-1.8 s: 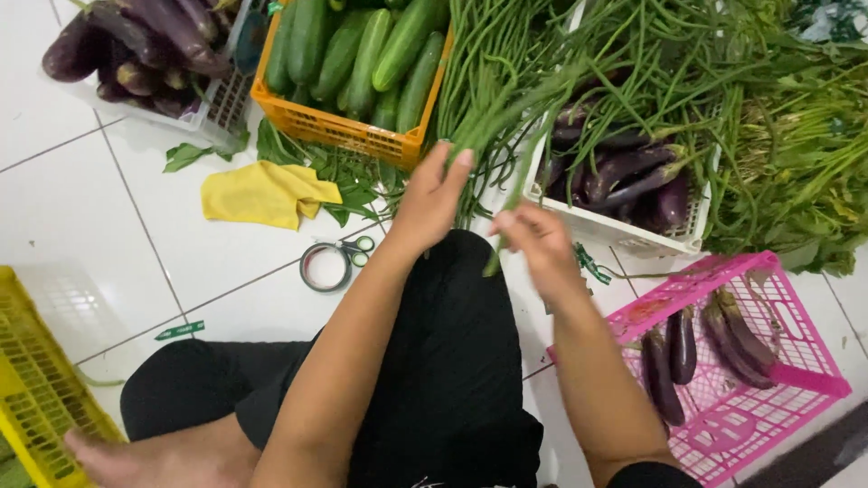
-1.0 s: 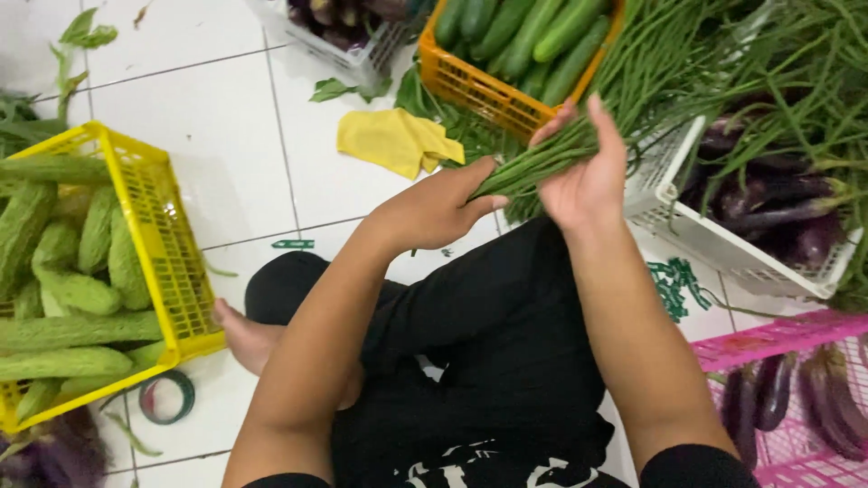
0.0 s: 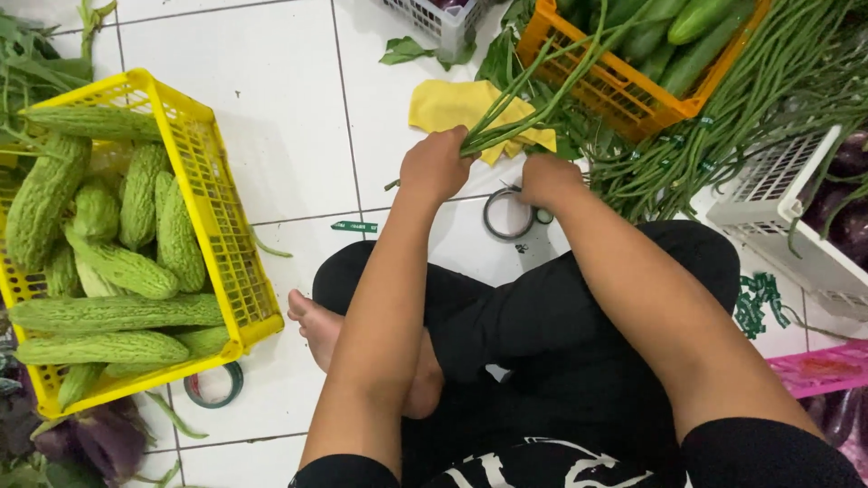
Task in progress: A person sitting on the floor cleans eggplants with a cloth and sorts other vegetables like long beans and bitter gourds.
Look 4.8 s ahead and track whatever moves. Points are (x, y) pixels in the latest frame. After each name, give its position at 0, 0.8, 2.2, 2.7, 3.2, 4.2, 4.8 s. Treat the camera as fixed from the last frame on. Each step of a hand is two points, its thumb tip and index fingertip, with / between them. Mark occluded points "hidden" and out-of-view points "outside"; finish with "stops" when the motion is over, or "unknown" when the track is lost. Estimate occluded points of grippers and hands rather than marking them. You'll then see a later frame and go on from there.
bunch of long green beans: (505, 125) (498, 106) (510, 96) (502, 91) (510, 102) (513, 99) (517, 97)
roll of green printed tape: (509, 214) (516, 158) (505, 144) (506, 156) (497, 178) (508, 174) (504, 169)
left hand: (468, 155)/(464, 153) (456, 138)/(456, 148) (476, 136)/(472, 151) (474, 124)/(474, 139) (479, 142)/(474, 147) (475, 127)/(480, 137) (473, 133)/(495, 112)
right hand: (514, 193)/(536, 189) (513, 182)/(519, 166) (491, 147)/(485, 137) (504, 152)/(498, 158) (499, 146)/(498, 145) (497, 143)/(497, 148) (496, 139)/(491, 144)

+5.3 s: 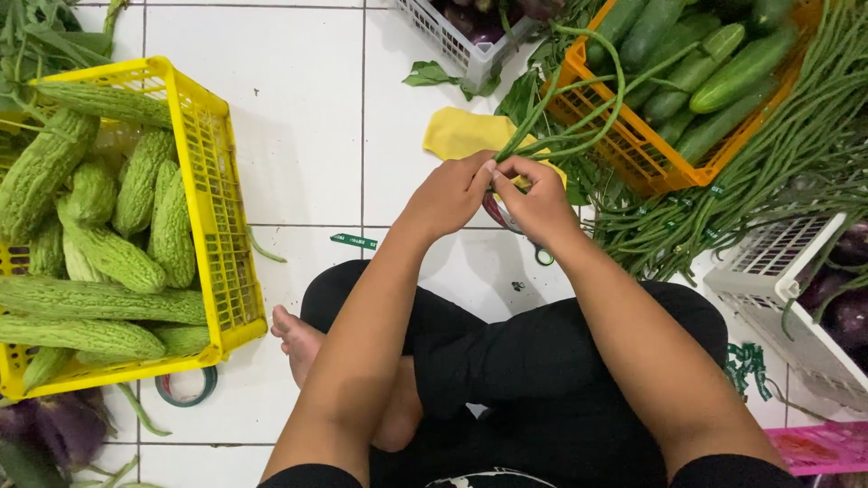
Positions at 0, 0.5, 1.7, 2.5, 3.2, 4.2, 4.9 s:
bunch of long green beans: (532, 140) (528, 139) (536, 134) (533, 128) (555, 139) (569, 120) (576, 122)
roll of green printed tape: (506, 207) (505, 206) (484, 127) (477, 127) (502, 139) (513, 137) (510, 140)
left hand: (487, 163)/(501, 160) (483, 162)/(492, 174) (490, 152)/(513, 136) (494, 144)/(500, 139) (514, 187)/(503, 171) (515, 182)/(516, 201) (510, 192)/(515, 213)
right hand: (498, 176)/(490, 182) (498, 181)/(492, 175) (502, 173)/(493, 153) (507, 165)/(502, 166) (510, 149)/(515, 133) (520, 136)/(523, 120) (505, 133)/(508, 122)

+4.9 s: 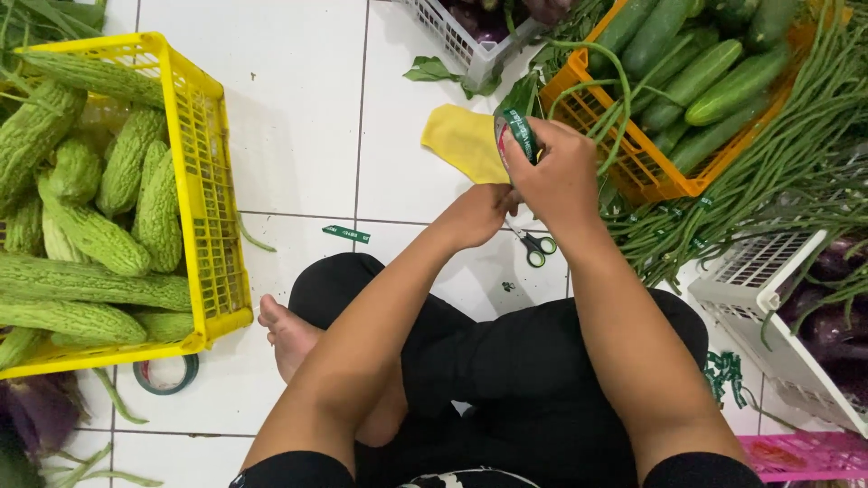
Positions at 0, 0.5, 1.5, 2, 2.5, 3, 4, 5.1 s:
bunch of long green beans: (580, 129) (569, 129) (541, 127) (533, 132) (533, 127) (531, 136) (522, 146) (528, 160)
roll of green printed tape: (517, 142) (523, 150) (524, 186) (520, 186) (518, 184) (504, 180) (478, 191) (472, 206)
black and green scissors: (532, 245) (532, 245) (532, 245) (532, 245) (532, 245) (532, 245) (527, 242) (529, 211)
left hand: (511, 195)/(514, 215) (503, 186)/(503, 203) (505, 161)/(502, 165) (489, 162)/(489, 168) (500, 156)/(491, 163) (503, 155)/(493, 153) (482, 162)/(475, 161) (486, 172)/(481, 169)
right hand: (513, 135)/(516, 124) (527, 155)/(534, 140) (521, 179)/(515, 183) (505, 185)/(503, 182) (505, 181)/(504, 176) (493, 182)/(499, 180) (540, 247)/(540, 235) (534, 231)/(531, 194)

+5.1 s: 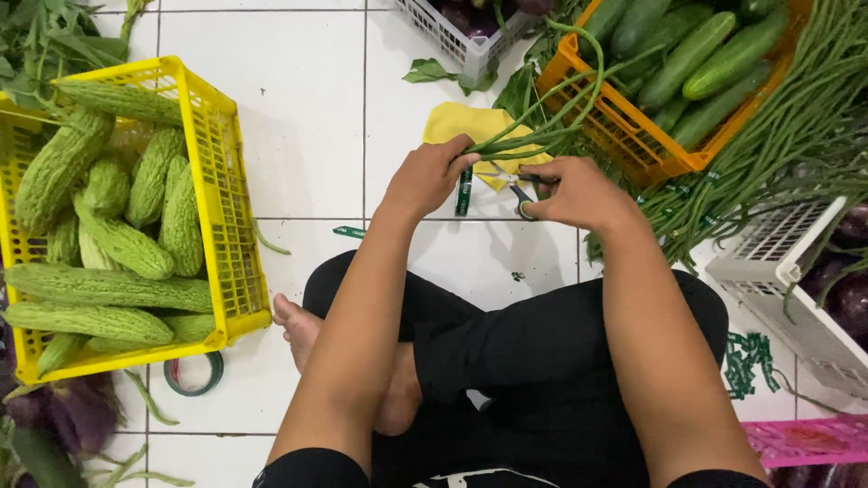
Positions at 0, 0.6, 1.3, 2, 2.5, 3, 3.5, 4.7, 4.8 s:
bunch of long green beans: (515, 140) (520, 146) (529, 145) (521, 141) (511, 137) (516, 137) (509, 127) (597, 148) (647, 164)
roll of green printed tape: (464, 191) (470, 193) (476, 200) (465, 202) (458, 201) (465, 203) (460, 221) (480, 226) (480, 226)
black and green scissors: (518, 190) (520, 193) (518, 190) (517, 185) (534, 214) (508, 245) stops
left hand: (474, 155)/(471, 153) (478, 161)/(479, 157) (481, 169)/(485, 165) (476, 158)/(479, 173) (468, 153)/(472, 163) (473, 155)/(479, 167) (471, 143)/(462, 155) (521, 213)/(503, 204) (520, 204)/(504, 194)
right hand: (528, 212)/(525, 176) (532, 203)/(524, 171) (531, 201)/(525, 169) (530, 200)/(524, 177) (546, 225)/(536, 216) (486, 222)/(503, 209) (478, 232)/(490, 218) (559, 162)/(543, 160) (625, 156)/(613, 155)

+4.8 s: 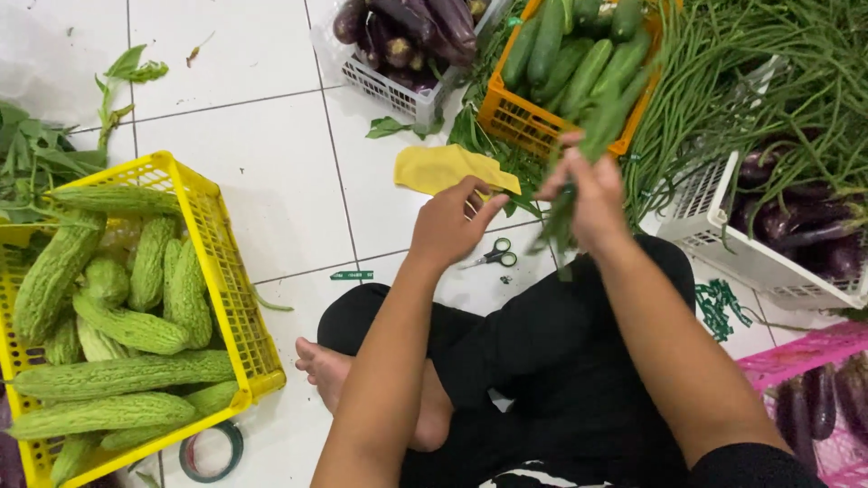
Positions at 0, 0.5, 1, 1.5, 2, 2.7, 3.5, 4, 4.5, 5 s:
bunch of long green beans: (591, 152) (828, 17) (712, 80) (653, 112) stops
small purple eggplant: (821, 403) (821, 403) (821, 403) (821, 403) (821, 403) (813, 377) (817, 390) outside (614, 233) (416, 125)
left hand: (503, 201)/(487, 199) (487, 213)/(480, 213) (478, 215)/(471, 217) (486, 217)/(478, 216) (494, 228)/(485, 225) (530, 248)/(522, 238) (507, 259)/(504, 251) (521, 262)/(518, 254) (561, 243)/(562, 189) (432, 146)/(406, 117)
right hand: (573, 148)/(564, 149) outside (679, 67)/(721, 43) (644, 178)/(654, 163) (664, 264)/(650, 256) (803, 397)/(805, 398) (809, 402)/(792, 411) outside (611, 247)/(617, 221) (465, 203)/(460, 181)

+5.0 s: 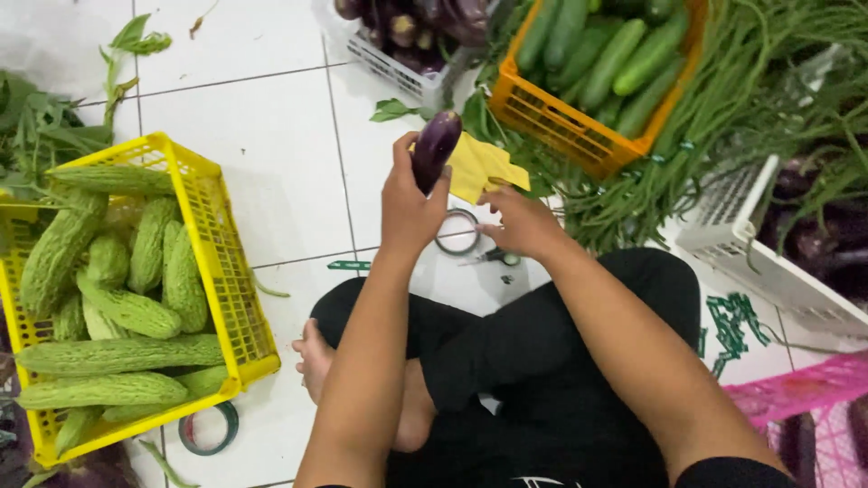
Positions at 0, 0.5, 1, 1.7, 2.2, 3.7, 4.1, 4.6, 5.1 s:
yellow cloth: (481, 168) (433, 169) (501, 132) (484, 170) (518, 164) (515, 181) (506, 166) (505, 187) (474, 211)
small purple eggplant: (434, 149) (448, 171) (452, 177) (482, 200) (507, 197) (492, 189) (475, 185) (475, 191) (431, 172)
left hand: (450, 170)/(424, 138) (452, 199)/(441, 160) (468, 191)/(454, 175) (495, 217)/(491, 199) (513, 219)/(508, 196) (511, 206)/(500, 168) (493, 185)/(479, 177) (470, 176)/(480, 184) (412, 156)/(445, 161)
right hand: (483, 221)/(479, 196) (485, 176)/(487, 170) (546, 153)/(555, 140) (476, 178)/(481, 156) (558, 141)/(545, 160) (534, 136)/(524, 164) (530, 153)/(505, 146) (503, 178)/(502, 170) (479, 211)/(477, 201)

